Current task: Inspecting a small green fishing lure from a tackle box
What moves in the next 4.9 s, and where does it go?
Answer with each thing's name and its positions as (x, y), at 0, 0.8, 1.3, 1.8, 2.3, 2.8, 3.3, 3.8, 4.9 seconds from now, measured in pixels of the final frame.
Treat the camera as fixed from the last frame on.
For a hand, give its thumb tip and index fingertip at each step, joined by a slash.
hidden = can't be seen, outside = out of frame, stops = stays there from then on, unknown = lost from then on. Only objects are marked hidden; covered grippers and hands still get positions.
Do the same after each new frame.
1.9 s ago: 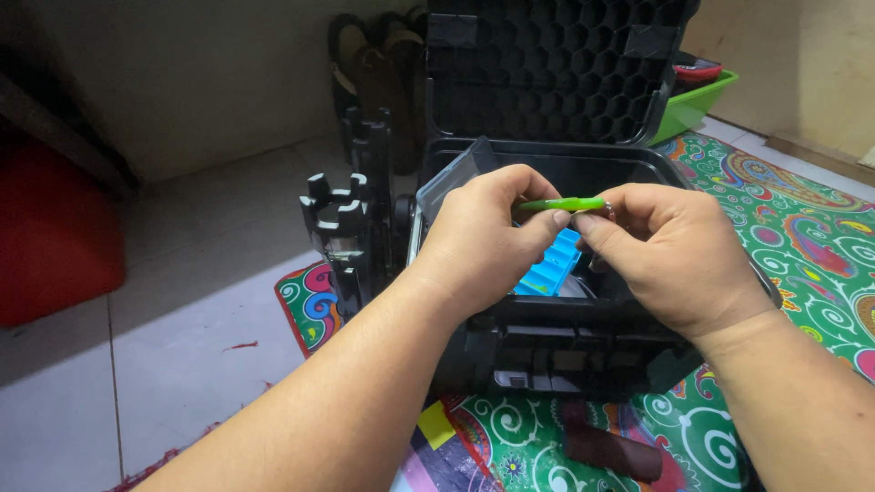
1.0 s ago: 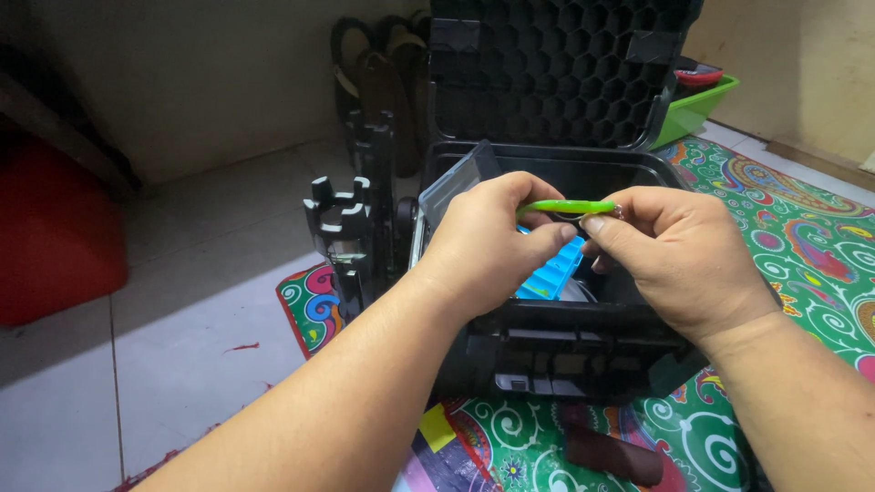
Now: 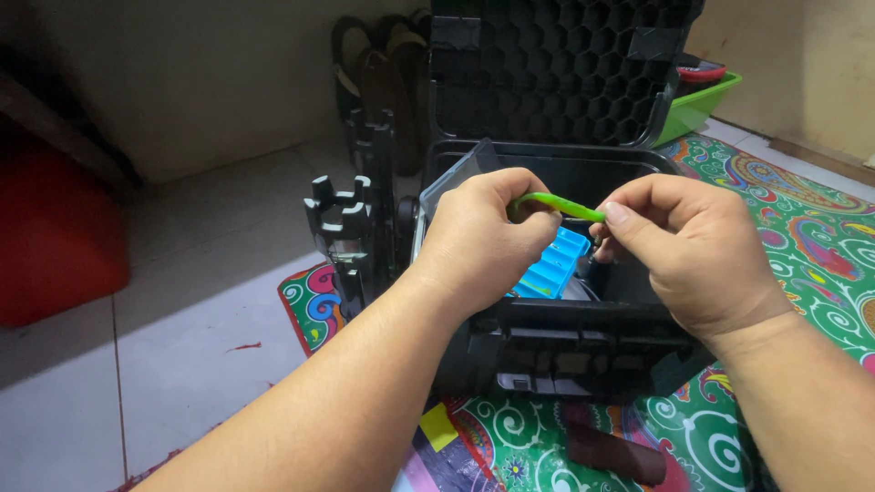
left hand: (545, 220)/(548, 219) (540, 215)/(545, 217) (551, 223)/(551, 224) (561, 227)/(560, 216) stops
right hand: (616, 215)/(601, 216) (614, 216)/(596, 212) (590, 232)/(583, 231) (593, 235)/(584, 236) stops

